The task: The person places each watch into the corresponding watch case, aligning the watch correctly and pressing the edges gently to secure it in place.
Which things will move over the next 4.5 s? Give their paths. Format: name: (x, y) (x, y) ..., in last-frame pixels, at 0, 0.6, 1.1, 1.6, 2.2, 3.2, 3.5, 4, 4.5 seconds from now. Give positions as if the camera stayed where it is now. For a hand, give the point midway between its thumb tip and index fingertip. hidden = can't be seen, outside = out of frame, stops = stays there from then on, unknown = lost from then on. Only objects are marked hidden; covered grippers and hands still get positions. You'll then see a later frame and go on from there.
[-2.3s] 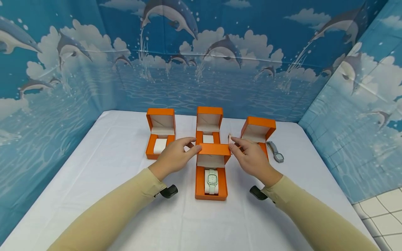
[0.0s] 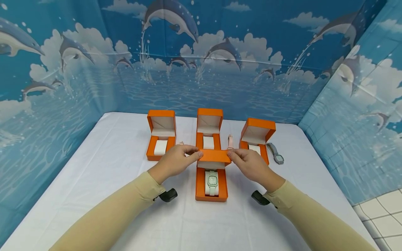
left hand: (208, 152) (209, 158) (210, 162) (209, 167) (208, 174) (205, 188) (205, 187) (187, 165) (170, 148)
right hand: (233, 153) (233, 158) (232, 163) (232, 169) (231, 176) (230, 189) (229, 188) (229, 173) (217, 157)

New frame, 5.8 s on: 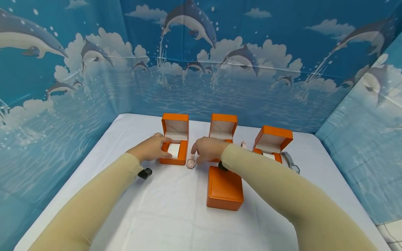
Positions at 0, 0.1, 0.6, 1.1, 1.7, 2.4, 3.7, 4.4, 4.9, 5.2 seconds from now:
white watch cushion: (174, 150) (174, 150) (174, 150) (174, 150) (174, 150) (174, 151) (173, 148) (172, 145) (178, 143) (186, 145)
pink watch: (191, 163) (191, 163) (191, 162) (192, 163) (193, 163) (192, 165) (192, 162) (196, 157) (197, 152) (198, 150)
left hand: (181, 149) (181, 149) (183, 150) (182, 150) (182, 150) (183, 151) (178, 148) (178, 145) (183, 142) (191, 144)
right hand: (200, 159) (199, 159) (198, 160) (198, 163) (198, 163) (198, 164) (198, 162) (200, 157) (202, 152) (203, 151)

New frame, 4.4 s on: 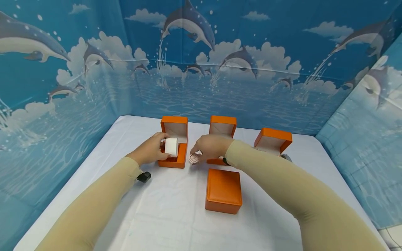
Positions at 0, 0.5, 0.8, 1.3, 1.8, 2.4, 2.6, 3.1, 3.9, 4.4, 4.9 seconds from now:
white watch cushion: (171, 146) (177, 144) (185, 147) (189, 148) (192, 152) (195, 154) (195, 152) (198, 147) (203, 145) stops
pink watch: (194, 159) (195, 153) (196, 151) (197, 155) (200, 157) (203, 157) (204, 154) (206, 148) (212, 147) stops
left hand: (177, 147) (183, 144) (190, 145) (196, 146) (200, 151) (204, 154) (204, 153) (205, 148) (210, 146) stops
right hand: (199, 159) (201, 154) (202, 153) (205, 159) (208, 157) (211, 158) (210, 155) (212, 153) (217, 149) stops

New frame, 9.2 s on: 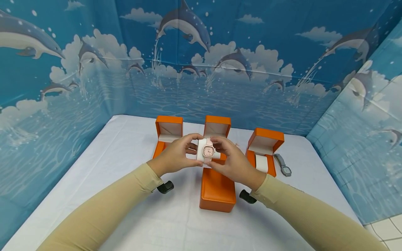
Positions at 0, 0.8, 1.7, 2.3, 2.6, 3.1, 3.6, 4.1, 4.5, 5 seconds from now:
white watch cushion: (205, 150) (204, 151) (203, 151) (203, 151) (203, 151) (201, 151) (200, 149) (196, 149) (191, 147) (181, 145)
pink watch: (208, 151) (206, 152) (205, 152) (205, 152) (204, 152) (203, 151) (200, 150) (197, 149) (192, 147) (182, 145)
left hand: (210, 151) (210, 151) (209, 151) (209, 151) (209, 151) (207, 150) (205, 149) (202, 149) (196, 147) (187, 145)
right hand: (213, 152) (212, 151) (211, 151) (211, 152) (210, 151) (208, 149) (204, 148) (205, 149) (202, 148) (193, 148)

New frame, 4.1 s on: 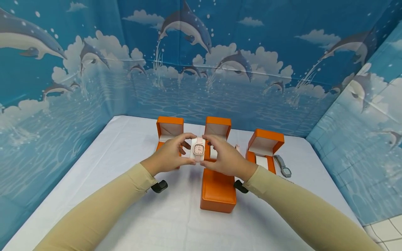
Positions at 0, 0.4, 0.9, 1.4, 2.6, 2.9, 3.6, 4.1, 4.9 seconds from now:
white watch cushion: (197, 149) (192, 147) (182, 146) (173, 146) (166, 148) (166, 150) (167, 153) stops
pink watch: (199, 149) (193, 147) (183, 145) (174, 144) (167, 146) (167, 148) (168, 150) stops
left hand: (203, 149) (197, 148) (188, 146) (179, 145) (173, 146) (172, 148) (173, 151) (173, 153) (173, 156)
right hand: (207, 150) (203, 148) (194, 148) (184, 147) (177, 151) (179, 156) (180, 159) stops

